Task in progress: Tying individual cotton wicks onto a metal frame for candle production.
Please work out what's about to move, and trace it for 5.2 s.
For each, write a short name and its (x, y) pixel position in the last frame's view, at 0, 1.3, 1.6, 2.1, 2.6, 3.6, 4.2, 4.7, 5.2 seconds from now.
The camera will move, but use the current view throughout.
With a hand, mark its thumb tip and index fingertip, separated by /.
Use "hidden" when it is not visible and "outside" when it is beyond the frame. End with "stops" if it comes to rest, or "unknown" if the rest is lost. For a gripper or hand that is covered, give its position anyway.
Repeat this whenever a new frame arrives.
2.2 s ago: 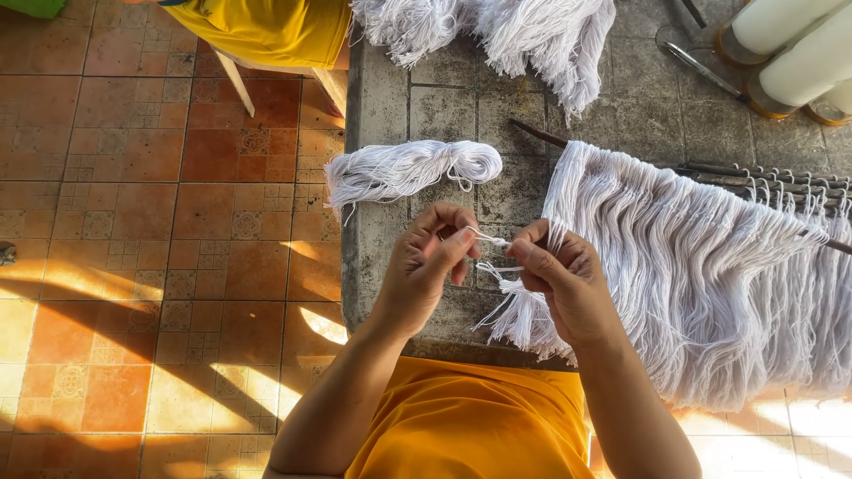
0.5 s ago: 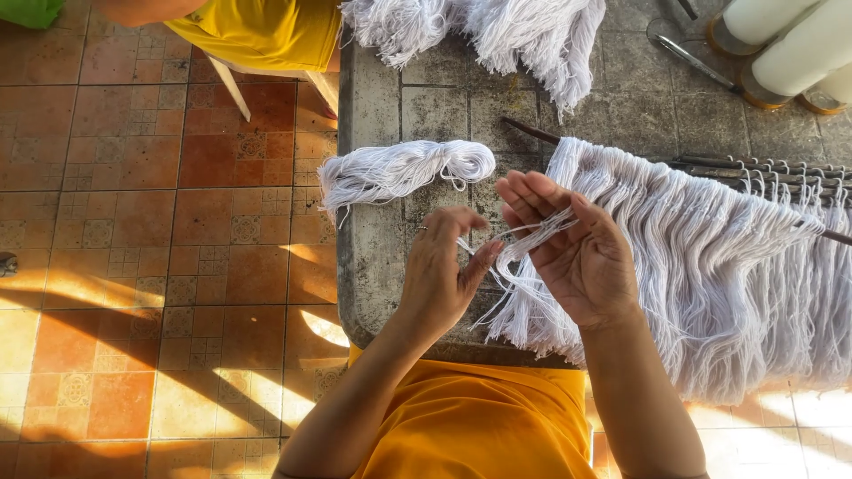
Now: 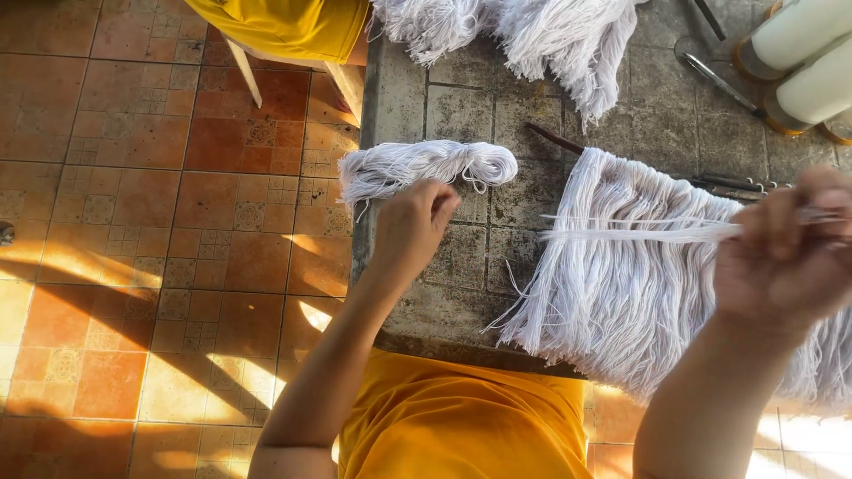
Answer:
bunch of knotted white cotton wicks: (706, 233) (594, 203) (613, 193) (642, 198) (648, 199) (586, 210) (674, 180) (531, 231) (558, 263)
single white cotton wick: hidden (523, 246) (514, 239) (493, 236) (503, 234) (483, 233) (526, 207) (496, 244) (476, 272)
left hand: (454, 199)/(448, 199) (504, 260)/(527, 249) (449, 253)/(461, 255) (393, 227)/(392, 225) (414, 234)/(405, 234) (430, 256)/(420, 261) (445, 248)/(466, 250) (478, 245)/(484, 241) (511, 273)/(510, 277)
right hand: (838, 202)/(825, 212) (540, 235)/(544, 222) (583, 211)/(579, 202) (604, 205)/(603, 207) (611, 204)/(611, 207) (542, 233)/(542, 213) (630, 161)/(641, 174) (534, 219)/(532, 245) (521, 286)/(530, 279)

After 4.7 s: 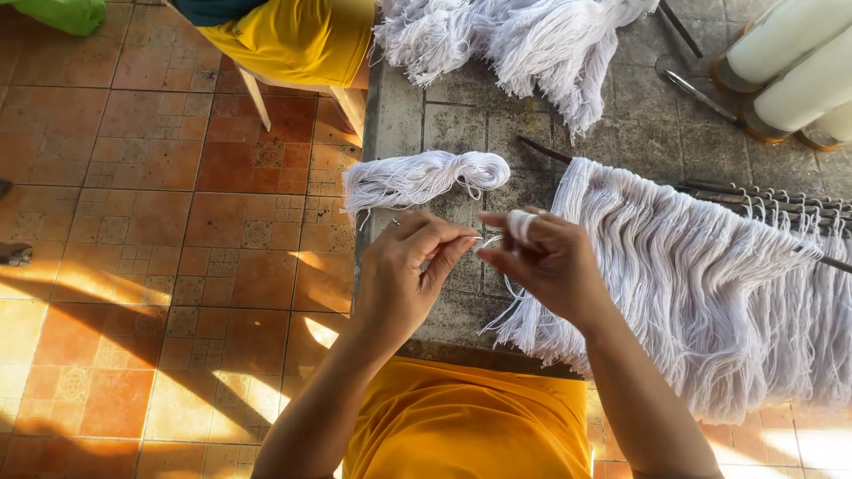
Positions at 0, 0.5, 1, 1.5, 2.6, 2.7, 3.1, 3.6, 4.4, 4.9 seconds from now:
bunch of knotted white cotton wicks: (520, 228) (542, 251) (556, 232) (549, 241) (550, 234) (551, 232) (535, 233) (528, 231) (546, 240) (553, 239)
single white cotton wick: (487, 239) (467, 263) (474, 263) (523, 252) hidden hidden hidden hidden hidden hidden
left hand: (469, 238)/(475, 235) (500, 264)/(500, 269) (518, 297)/(517, 299) (511, 248)/(513, 243) (484, 237)/(491, 246) (504, 258)/(507, 266) (499, 235)/(498, 239) (500, 218)/(504, 227) (504, 240)/(501, 239) (487, 243)/(490, 247)
right hand: (522, 216)/(522, 241) (509, 274)/(516, 267) (520, 244)/(526, 248) (518, 263)/(525, 260) (542, 241)/(526, 256) (555, 223)/(523, 243) (501, 260)/(501, 246) (491, 255)/(498, 246) (500, 243)/(508, 245) (522, 234)/(526, 237)

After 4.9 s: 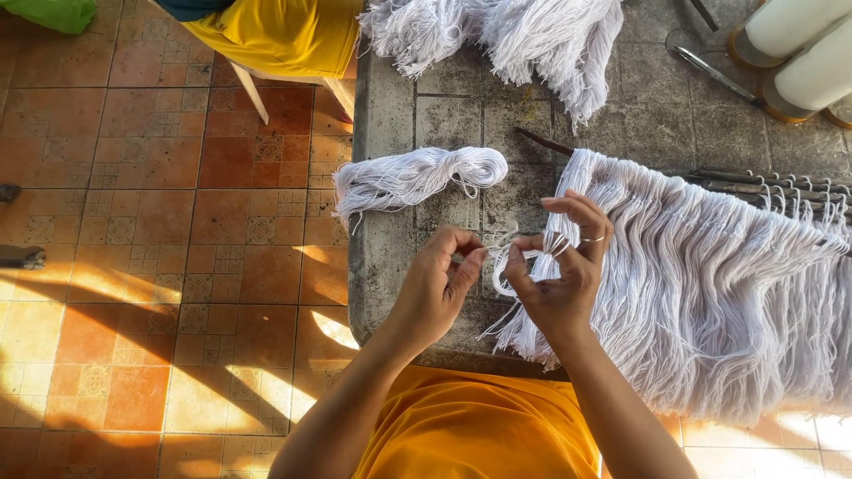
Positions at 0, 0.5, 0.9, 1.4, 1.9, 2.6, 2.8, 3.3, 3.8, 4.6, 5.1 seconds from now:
bunch of knotted white cotton wicks: (549, 247) (510, 251) (504, 257) (525, 252) (540, 265) (495, 153) (504, 157) (612, 388) (578, 212) (616, 199) (612, 202)
single white cotton wick: hidden hidden hidden hidden hidden hidden hidden hidden (513, 254) (473, 251) (472, 256)
left hand: (478, 255)/(482, 257) (498, 264)/(504, 274) (480, 261)/(491, 265) (481, 290)/(494, 292) (513, 294)/(526, 294) (436, 187)/(441, 180) (430, 182)/(440, 170) (439, 188)/(452, 168) (503, 275)/(533, 282) (384, 252)/(376, 255) (382, 269)/(372, 272)
right hand: (516, 242)/(519, 246) (522, 241)/(496, 243) (515, 247)/(505, 264) (574, 219)/(550, 224) (603, 207)/(576, 227) (467, 175)/(471, 169) (475, 180)/(477, 175) (504, 270)/(503, 253) (512, 235)/(528, 230) (567, 213)/(581, 213) (565, 216)/(577, 217)

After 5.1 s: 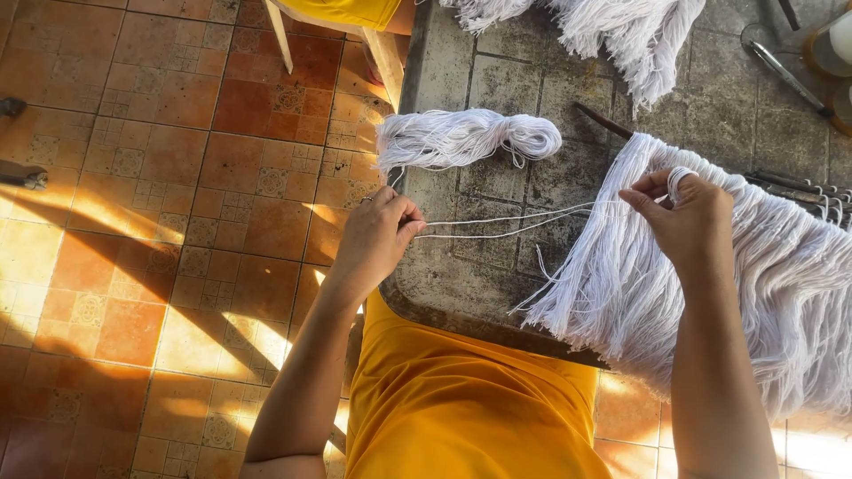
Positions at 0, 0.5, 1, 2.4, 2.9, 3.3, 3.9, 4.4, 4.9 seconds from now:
bunch of knotted white cotton wicks: (678, 184) (559, 221) (742, 188) (627, 235) (625, 229) (613, 227) (589, 235) (618, 218) (589, 238)
single white cotton wick: (519, 222) (490, 236) (586, 196) (515, 258) (575, 234) (574, 230) (553, 226) hidden hidden
left hand: (424, 223)/(413, 225) (454, 241)/(445, 245) (495, 231)/(515, 237) (558, 240)/(571, 231) (557, 240)/(557, 238) (567, 237)/(570, 234) (538, 214)/(541, 226) (569, 219)/(562, 223) (573, 215)/(566, 209)
right hand: (622, 194)/(636, 196) (515, 249)/(518, 233) (665, 168)/(679, 173) (560, 251)/(564, 241) (565, 242)/(571, 233) (568, 236)/(569, 237) (570, 236)/(563, 254) (563, 235)/(564, 224) (638, 211)/(602, 236)

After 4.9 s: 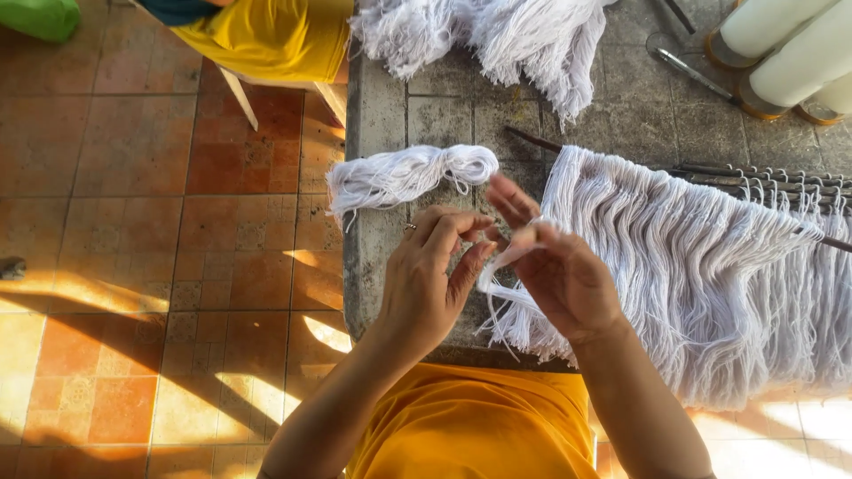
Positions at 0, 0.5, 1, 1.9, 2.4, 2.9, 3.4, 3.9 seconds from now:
bunch of knotted white cotton wicks: (506, 258) (515, 240) (571, 236) (498, 157) (650, 335) (633, 170) (619, 187) (602, 193)
single white cotton wick: hidden hidden hidden hidden (510, 371) (496, 224) (493, 237) (475, 244)
left hand: (486, 240)/(482, 234) (487, 252)/(480, 252) (488, 272)/(490, 288) (434, 172)/(443, 165) (441, 175)/(450, 160) (412, 250)/(426, 239) (411, 258)/(403, 256) (381, 254)/(374, 257)
right hand: (545, 227)/(516, 254) (549, 209)/(512, 199) (706, 179)/(709, 182) (478, 179)/(478, 175) (539, 269)/(539, 258) (593, 184)/(594, 187) (581, 203)/(587, 207) (564, 214)/(590, 233)

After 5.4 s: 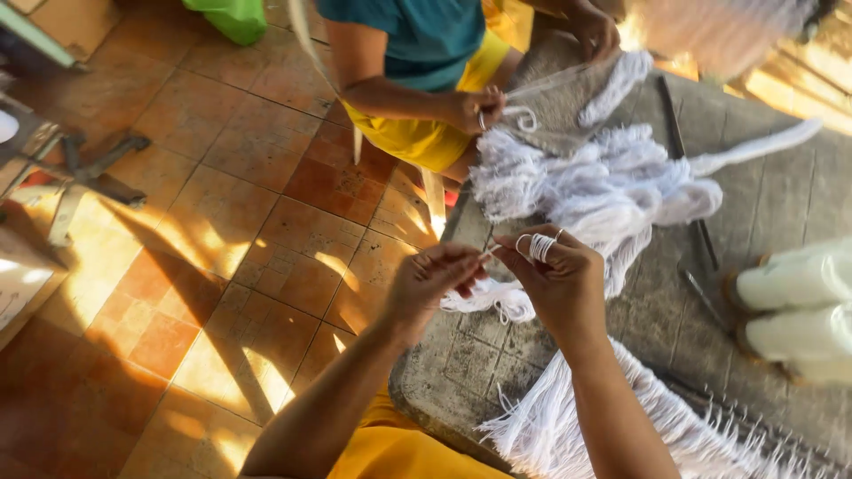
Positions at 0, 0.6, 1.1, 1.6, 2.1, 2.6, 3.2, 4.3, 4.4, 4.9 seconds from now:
bunch of knotted white cotton wicks: (541, 247) outside hidden hidden outside outside outside outside outside outside
single white cotton wick: (490, 251) outside hidden hidden outside outside outside outside outside outside
left hand: (474, 266)/(478, 260) outside unknown
right hand: (497, 250)/(500, 244) outside unknown

